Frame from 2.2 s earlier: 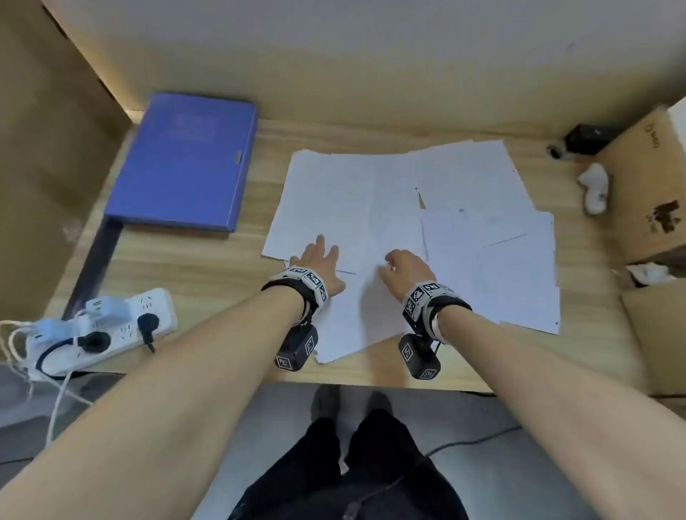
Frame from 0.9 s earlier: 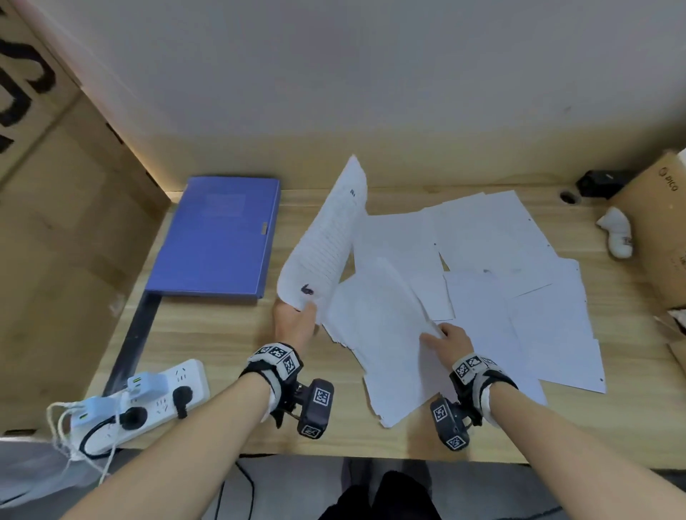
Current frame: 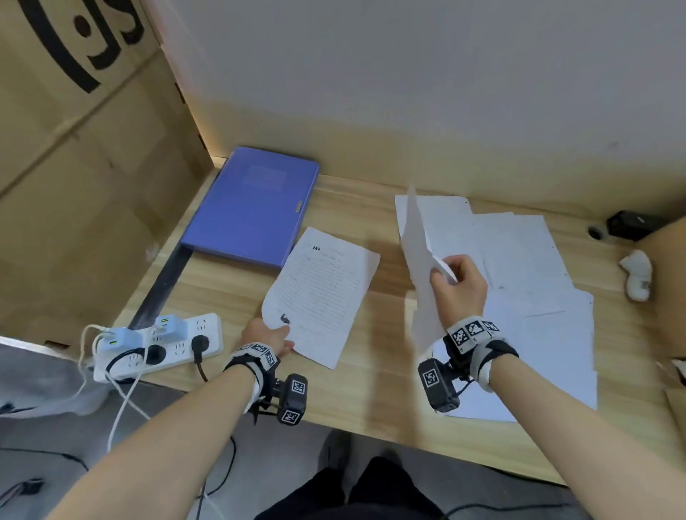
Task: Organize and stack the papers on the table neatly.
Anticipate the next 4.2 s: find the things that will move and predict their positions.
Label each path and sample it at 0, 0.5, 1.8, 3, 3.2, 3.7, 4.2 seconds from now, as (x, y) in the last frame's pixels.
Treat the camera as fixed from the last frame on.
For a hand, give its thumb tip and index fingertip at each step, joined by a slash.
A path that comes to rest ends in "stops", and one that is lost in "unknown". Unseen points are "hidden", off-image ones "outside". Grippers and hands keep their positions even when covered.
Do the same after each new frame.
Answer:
white sheet with printed list: (322, 295) (299, 305) (297, 297) stops
white sheet with small table: (422, 268) (359, 307) (339, 295) stops
white sheet with map picture: (445, 225) (445, 225) (445, 225) (445, 225) (446, 230) (478, 223) (386, 262)
text sheet with torn edge: (504, 348) (504, 348) (504, 348) (544, 313) (552, 312) (546, 312) (549, 306)
left hand: (287, 331)/(285, 331) (287, 346)/(289, 358) (308, 312)/(300, 296) (492, 272)/(469, 267) (483, 271)/(469, 272) (465, 249)/(465, 252) (358, 300)/(359, 314)
right hand: (437, 274)/(439, 272) (329, 334)/(333, 334) (417, 335)/(429, 332) (510, 329)/(518, 332) (511, 327)/(519, 331) (535, 330)/(529, 328) (548, 310)/(553, 308)

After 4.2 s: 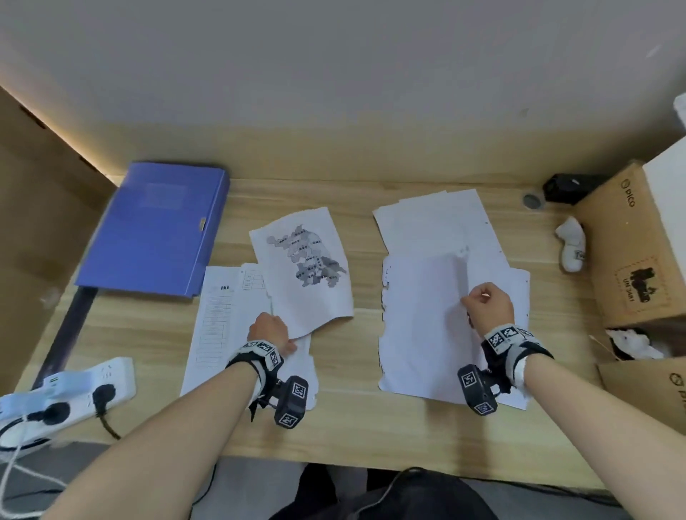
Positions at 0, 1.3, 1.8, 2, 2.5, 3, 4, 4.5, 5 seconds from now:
white sheet with map picture: (303, 270) (306, 312) (304, 318) (303, 325) (275, 330) (267, 325) hidden hidden hidden
text sheet with torn edge: (427, 325) (362, 309) (359, 316) (359, 325) (318, 344) (304, 344) (333, 331) stops
white sheet with grid and logo: (429, 231) (429, 231) (429, 231) (429, 231) (429, 231) (429, 231) (429, 231) (434, 246) (402, 182)
white sheet with plain text: (519, 300) (519, 300) (519, 300) (519, 300) (519, 300) (519, 300) (466, 344) (479, 331) (525, 242)
left hand: (275, 318)/(280, 331) (289, 330)/(287, 330) (287, 342)/(287, 340) (285, 349)/(285, 349) (266, 358)/(263, 354) (258, 355)/(244, 349) (437, 314)/(433, 282) (416, 289)/(428, 280) (397, 210)/(403, 198)
right hand: (467, 303)/(471, 301) (390, 303)/(406, 293) (398, 319)/(410, 324) (396, 329)/(411, 336) (361, 351)/(370, 357) (354, 348)/(365, 348) (514, 291)/(519, 299) (516, 267)/(519, 273) (548, 205)/(556, 220)

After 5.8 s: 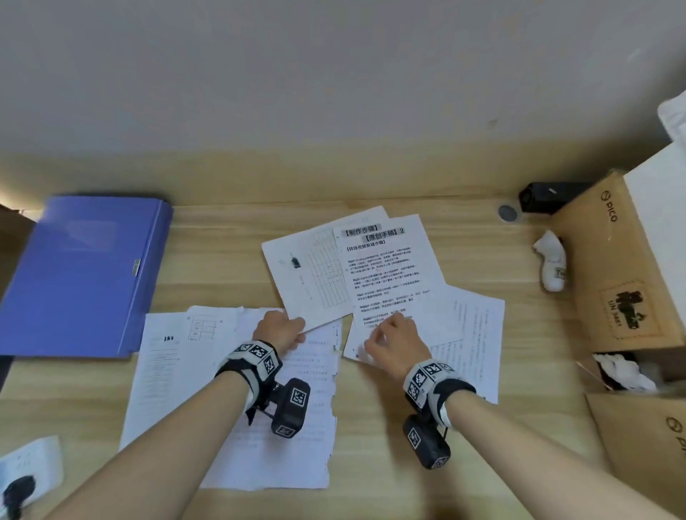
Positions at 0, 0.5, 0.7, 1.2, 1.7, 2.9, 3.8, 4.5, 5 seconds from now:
white sheet with grid and logo: (316, 273) (319, 271) (321, 271) (321, 268) (309, 280) (297, 327) (277, 317) stops
text sheet with bold headings: (394, 281) (393, 284) (392, 288) (390, 287) (400, 290) (362, 334) (365, 337) (398, 320) (387, 341)
white sheet with plain text: (466, 343) (466, 343) (466, 343) (466, 343) (466, 343) (462, 347) (459, 280) (340, 362) (296, 368)
left hand: (299, 325)/(303, 334) (300, 271)/(303, 274) (296, 265)/(297, 243) (297, 239)/(296, 245) (265, 299)/(271, 297) (335, 370)/(343, 336) (334, 369)/(345, 343) (313, 345)/(310, 345) (265, 361)/(268, 357)
right hand: (368, 342)/(375, 346) (420, 289)/(441, 274) (419, 294)/(442, 279) (421, 294)/(443, 287) (425, 298)/(445, 306) (450, 309)/(460, 306) (479, 275)/(479, 273) (397, 326)/(401, 337) (408, 344)/(424, 325)

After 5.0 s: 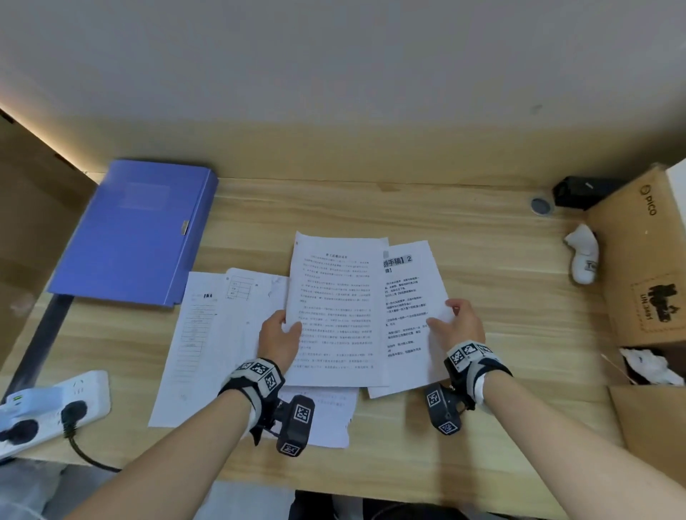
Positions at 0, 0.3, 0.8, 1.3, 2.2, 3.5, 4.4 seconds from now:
white sheet with printed list: (191, 345) (191, 345) (191, 345) (191, 345) (191, 325) hidden hidden
text sheet with bold headings: (413, 316) (467, 265) (375, 309) (355, 310) (321, 362) hidden hidden
white sheet with plain text: (338, 311) (358, 311) hidden hidden hidden hidden hidden
stack of printed papers: hidden hidden hidden hidden hidden (232, 257) (291, 302)
left hand: (297, 321)/(300, 319) (317, 320)/(321, 312) (322, 317)/(326, 311) (319, 324)/(317, 306) (193, 355)/(177, 342) (194, 251)/(206, 245) (272, 299)/(272, 274)
right hand: (433, 320)/(450, 304) (509, 284)/(507, 287) (412, 309)/(420, 315) (380, 313)/(395, 307) (349, 363)/(366, 358) (277, 275)/(301, 253) (331, 307)/(346, 278)

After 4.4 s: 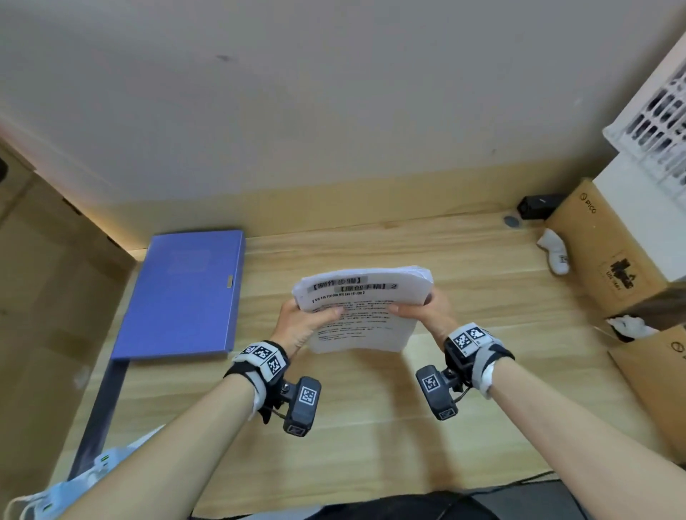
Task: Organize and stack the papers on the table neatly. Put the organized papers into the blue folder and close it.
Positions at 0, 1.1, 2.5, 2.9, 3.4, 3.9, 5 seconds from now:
stack of printed papers: (362, 309) (426, 331) (429, 327) stops
blue box folder: (181, 294) (181, 294) (181, 294) (188, 292) (222, 285) (301, 309) (313, 323)
left hand: (342, 313)/(336, 295) (396, 321)/(390, 313) (192, 295)/(189, 283) (151, 311)/(125, 303) (181, 311)/(170, 299) (261, 334)/(264, 320) (369, 336)/(346, 341)
right hand: (389, 311)/(394, 288) (456, 313)/(457, 307) (274, 294)/(278, 283) (230, 308)/(228, 296) (268, 302)/(262, 283) (348, 331)/(343, 308) (420, 345)/(418, 329)

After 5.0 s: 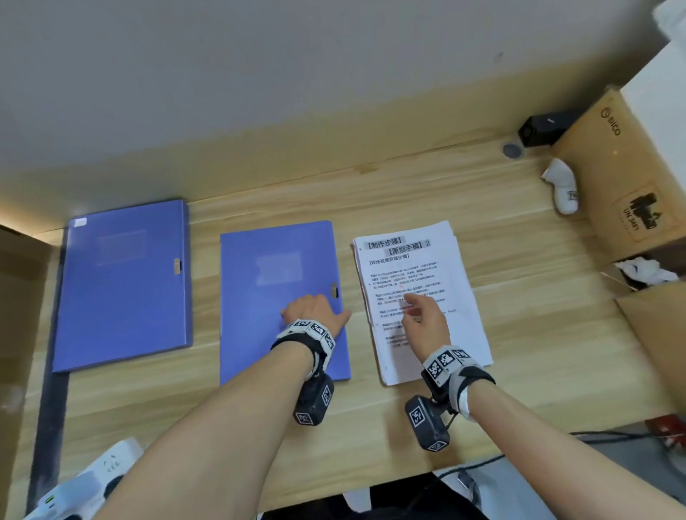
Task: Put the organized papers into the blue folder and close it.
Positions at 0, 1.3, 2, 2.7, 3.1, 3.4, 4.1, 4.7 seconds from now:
stack of printed papers: (420, 300) (420, 300) (420, 300) (416, 300) (420, 312) (410, 291) (249, 309) (187, 320)
blue box folder: (283, 302) (236, 314) (253, 317) (246, 318) (246, 318) (246, 318) (224, 326) (260, 314)
left hand: (350, 313)/(323, 324) (91, 360)/(81, 296) (178, 343)/(182, 316) (388, 313)/(372, 303) (402, 321)/(397, 310) (396, 317)/(388, 311) (215, 336)/(218, 329) (133, 341)/(139, 347)
right hand: (409, 317)/(406, 298) (312, 334)/(311, 309) (364, 313)/(356, 303) (463, 298)/(472, 288) (451, 301)/(456, 295) (444, 282)/(450, 272) (335, 310)/(331, 282) (326, 310)/(323, 284)

